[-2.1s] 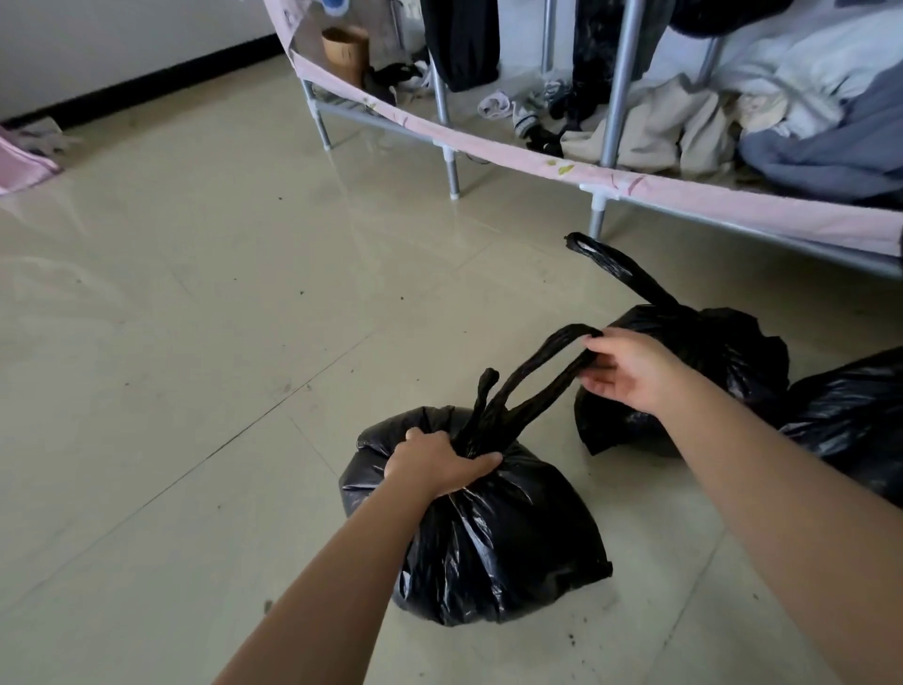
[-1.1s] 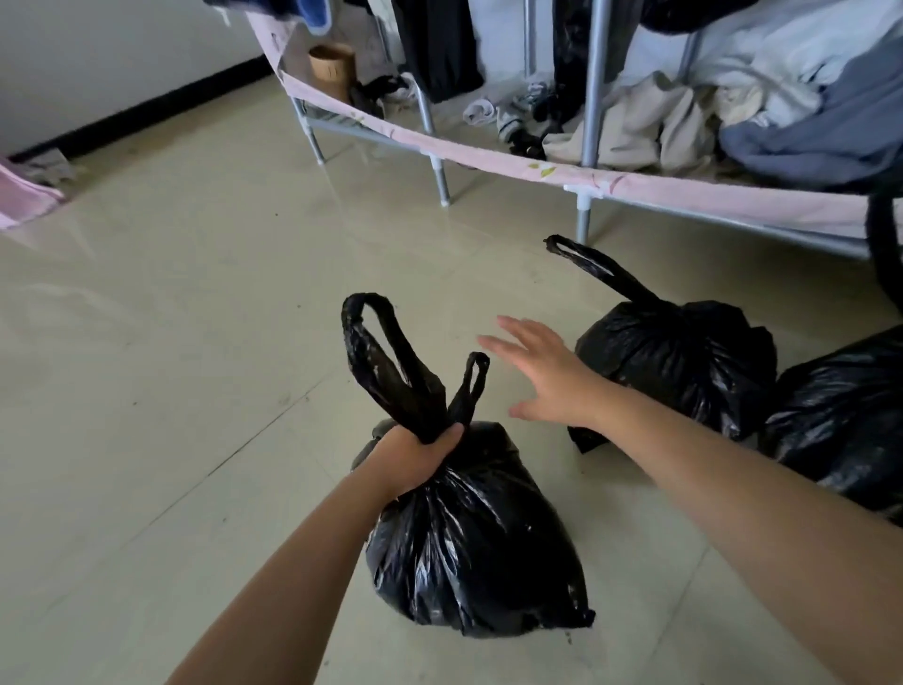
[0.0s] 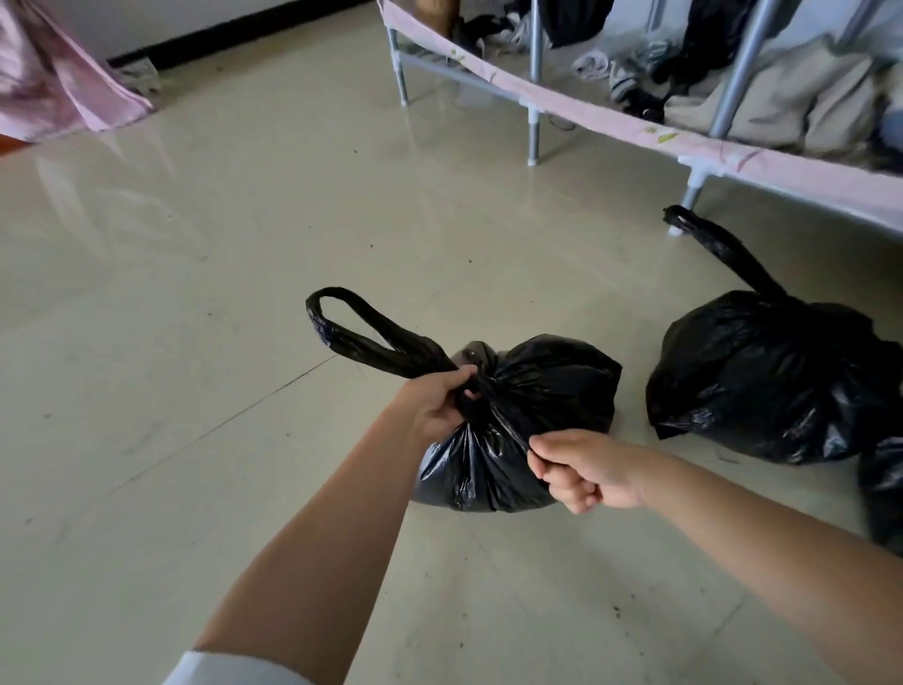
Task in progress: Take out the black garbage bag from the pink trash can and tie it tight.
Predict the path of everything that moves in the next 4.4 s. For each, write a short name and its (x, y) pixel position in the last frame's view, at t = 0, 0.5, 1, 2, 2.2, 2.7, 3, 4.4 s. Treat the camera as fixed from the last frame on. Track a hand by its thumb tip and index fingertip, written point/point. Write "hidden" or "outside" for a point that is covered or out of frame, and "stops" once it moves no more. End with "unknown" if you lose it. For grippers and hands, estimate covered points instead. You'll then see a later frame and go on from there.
black garbage bag: (508, 421) (528, 451) (545, 474) (551, 487) (552, 489) (542, 484) (545, 482) (555, 479)
left hand: (471, 375)/(477, 372) (503, 425)/(497, 415) (465, 382)/(477, 364) (493, 444)/(501, 438) (494, 460)/(499, 443) (464, 478)/(470, 446) (438, 483)/(454, 466) (484, 411)/(468, 418)
right hand: (526, 442)/(542, 474) (529, 433)/(513, 390) (519, 404)/(509, 418) (522, 403)/(489, 385) (513, 420)/(479, 416) (543, 422)/(552, 436) (574, 423)/(579, 439) (578, 415)/(579, 413)

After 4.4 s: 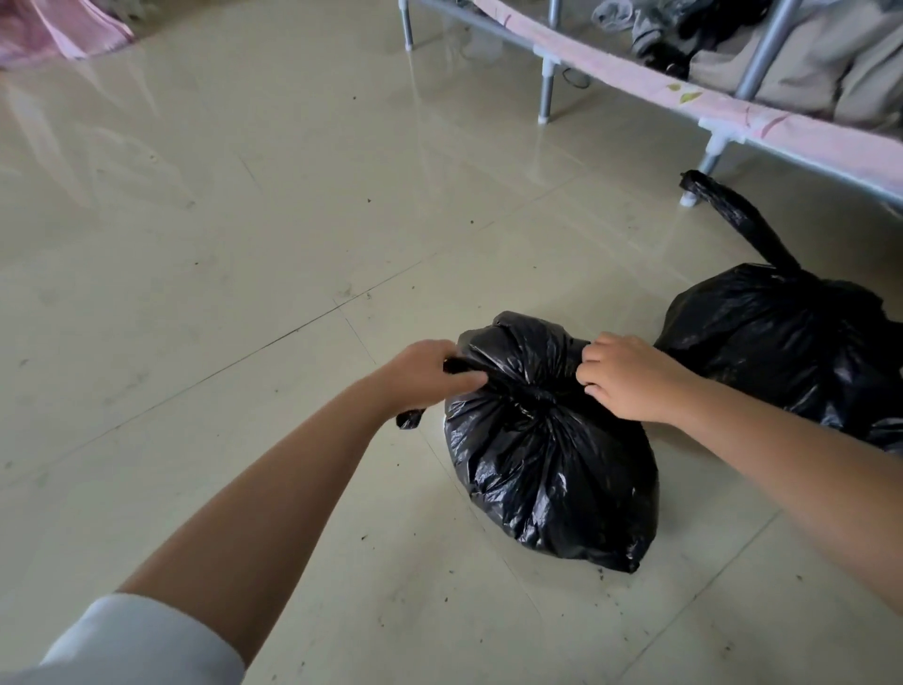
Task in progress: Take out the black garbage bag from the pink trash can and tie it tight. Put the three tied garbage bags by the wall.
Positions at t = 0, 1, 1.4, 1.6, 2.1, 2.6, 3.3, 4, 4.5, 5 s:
black garbage bag: (550, 445) (628, 429) (641, 424) (671, 429) (680, 426) hidden hidden outside outside outside
black garbage bag: (783, 350) (778, 366) (769, 382) (804, 372) (805, 379) outside hidden outside outside outside
left hand: (483, 373)/(466, 379) (693, 222)/(684, 241) (721, 292)/(735, 288) (756, 287)/(779, 279) (771, 273)/(781, 286) outside unknown
right hand: (578, 382)/(578, 381) (738, 262)/(741, 281) (849, 351)/(821, 333) outside outside outside unknown

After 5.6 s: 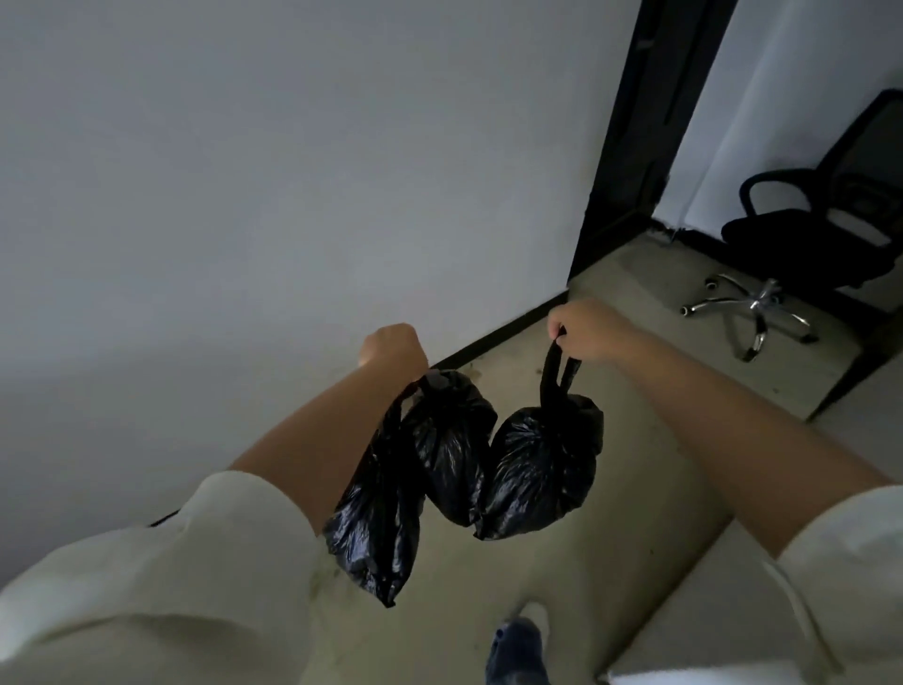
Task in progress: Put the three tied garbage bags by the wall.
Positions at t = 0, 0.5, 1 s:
black garbage bag: (377, 516) (508, 320) (515, 269)
black garbage bag: (451, 445) (543, 284) (543, 252)
black garbage bag: (540, 466) (595, 281) (577, 263)
left hand: (403, 359)/(403, 363) (513, 250)/(511, 254) (527, 254)/(521, 257)
right hand: (569, 336)/(553, 340) (595, 233)/(593, 231) (599, 234)/(595, 240)

